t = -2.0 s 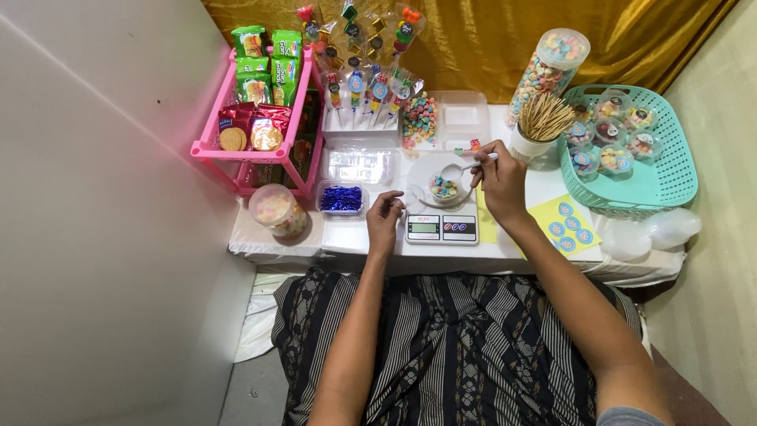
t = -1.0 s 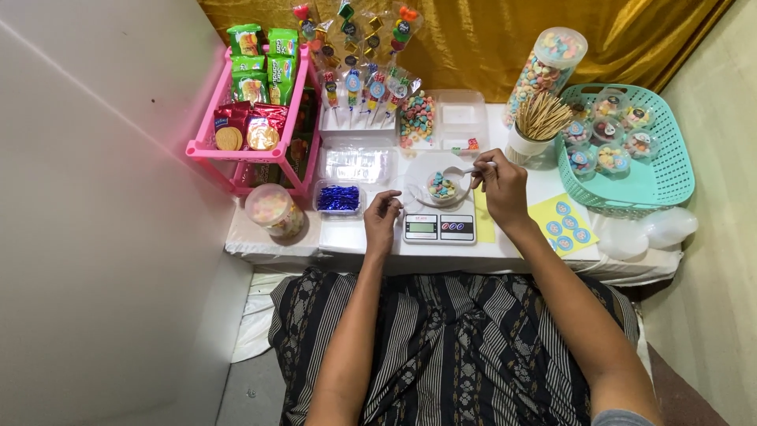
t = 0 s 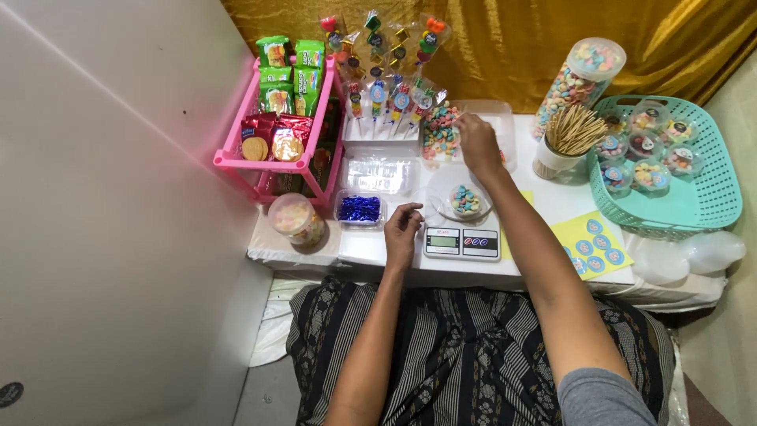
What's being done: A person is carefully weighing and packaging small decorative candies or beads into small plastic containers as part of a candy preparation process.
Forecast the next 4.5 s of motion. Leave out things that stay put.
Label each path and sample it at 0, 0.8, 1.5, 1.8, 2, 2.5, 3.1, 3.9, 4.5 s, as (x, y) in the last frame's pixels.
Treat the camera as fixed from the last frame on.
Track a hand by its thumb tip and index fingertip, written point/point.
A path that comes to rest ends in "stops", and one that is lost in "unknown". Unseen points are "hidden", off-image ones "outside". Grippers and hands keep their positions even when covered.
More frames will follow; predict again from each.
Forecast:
white plastic spoon: hidden (459, 133) (493, 156) (502, 190) (500, 199) (483, 208) (504, 200) (555, 205) (543, 218)
right hand: (461, 121)/(458, 125) (481, 125)/(469, 127) (535, 151)/(517, 153) (542, 183)/(523, 186) (528, 192)/(511, 196) (489, 206)/(483, 200) (522, 202)/(512, 200) (590, 180)/(570, 197) (582, 194)/(564, 204)

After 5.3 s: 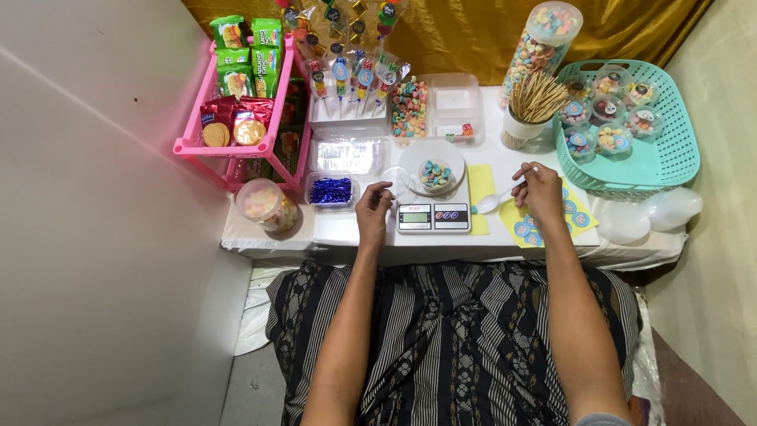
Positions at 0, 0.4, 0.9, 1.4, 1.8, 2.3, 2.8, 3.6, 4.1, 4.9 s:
white plastic spoon: (499, 198) (498, 198) (493, 199) (494, 177) (456, 163) (455, 170) (460, 175) (452, 177) (443, 179) (453, 178)
small blue candy: (474, 209) (473, 211) (473, 209) (473, 180) hidden hidden hidden hidden hidden hidden
right hand: (526, 165)/(514, 179) (523, 167)/(512, 179) (517, 168)/(507, 181) (535, 154)/(516, 164) (480, 161)/(466, 163) (475, 171)/(465, 172) (484, 172)/(472, 174) (470, 179)/(457, 181) (456, 193)/(447, 190) (466, 186)/(457, 184)

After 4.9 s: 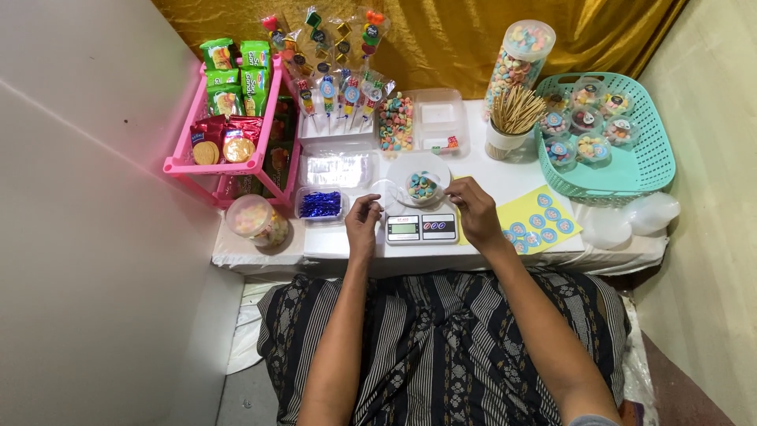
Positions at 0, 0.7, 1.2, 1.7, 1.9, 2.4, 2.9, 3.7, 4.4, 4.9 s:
white plastic spoon: (438, 188) (440, 187) (440, 184) (436, 185) (432, 187) (434, 186) (436, 189) (460, 178) (407, 138) (416, 131)
right hand: (451, 196)/(442, 194) (455, 194)/(446, 192) (452, 195)/(444, 191) (449, 202)/(440, 194) (446, 205)/(438, 197) (448, 206)/(438, 198) (452, 203)/(441, 197) (471, 178)/(459, 177) (409, 128)/(404, 131) (438, 123)/(429, 124)

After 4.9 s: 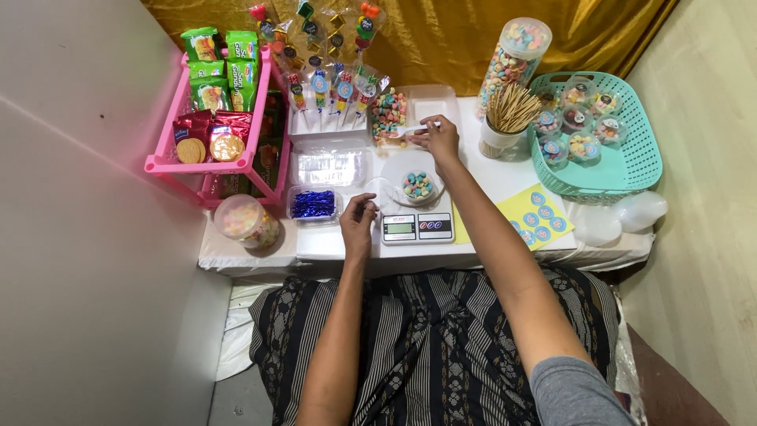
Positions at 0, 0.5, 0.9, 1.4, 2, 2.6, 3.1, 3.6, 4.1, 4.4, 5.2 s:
white plastic spoon: (408, 130) (411, 132) (413, 129) (413, 129) (439, 161) (438, 175) (435, 175) (432, 180) (460, 193) (450, 235) (456, 284)
right hand: (431, 122)/(422, 122) (434, 125)/(425, 124) (438, 125)/(426, 122) (436, 127)/(425, 123) (474, 152)/(460, 153) (454, 168)/(444, 171) (452, 169)/(441, 172) (449, 172)/(438, 176) (490, 183)/(476, 190) (469, 216)/(460, 228) (419, 293)/(412, 291)

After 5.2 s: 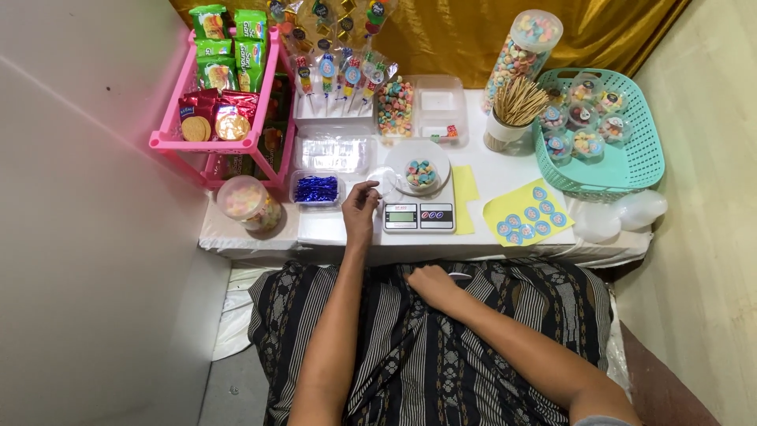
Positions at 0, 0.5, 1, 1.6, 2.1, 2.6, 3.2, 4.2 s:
white plastic spoon: (457, 276) hidden hidden (451, 170) (438, 175) (438, 175) (413, 127) (422, 136)
small clear candy cup with hinged lid: (420, 175) (420, 175) (420, 175) (420, 175) (420, 175) (420, 175) (420, 175) (442, 174)
left hand: (377, 193)/(378, 183) (378, 194)/(379, 184) (379, 195)/(380, 185) (379, 193)/(379, 184) (379, 193)/(379, 184) (378, 192)/(379, 184) (380, 193)/(379, 183) (430, 203)/(361, 159)
right hand: (419, 283)/(413, 282) (413, 270)/(399, 263) (421, 181)/(416, 174) (448, 163)/(444, 170) (457, 161)/(448, 171) (456, 164)/(447, 173) (417, 127)/(420, 112) (425, 199)/(449, 155)

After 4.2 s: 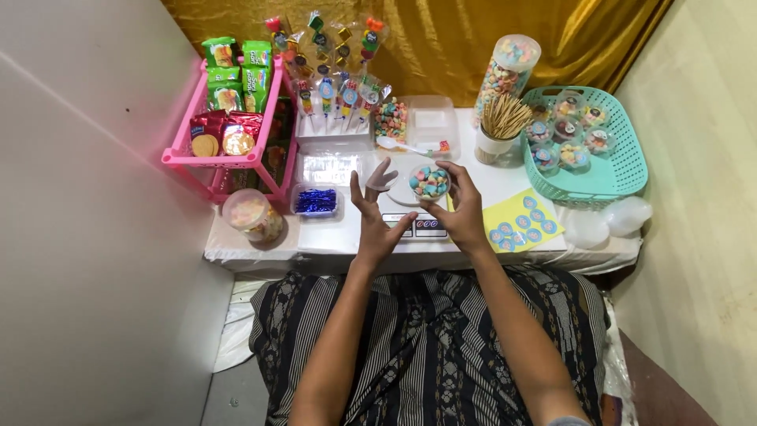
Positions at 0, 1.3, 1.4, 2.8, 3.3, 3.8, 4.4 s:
small clear candy cup with hinged lid: (429, 182) (445, 239) (448, 243) (443, 231) (442, 222) (434, 198) (432, 205)
left hand: (419, 210)/(352, 169) (446, 245)/(436, 214) (448, 248)/(438, 218) (434, 241)/(435, 212) (433, 230)/(438, 220) (422, 202)/(425, 202) (413, 192)/(427, 187)
right hand: (415, 206)/(436, 164) (442, 259)/(462, 210) (444, 260)/(461, 214) (446, 237)/(458, 215) (452, 231)/(459, 221) (468, 187)/(440, 164) (443, 192)/(430, 177)

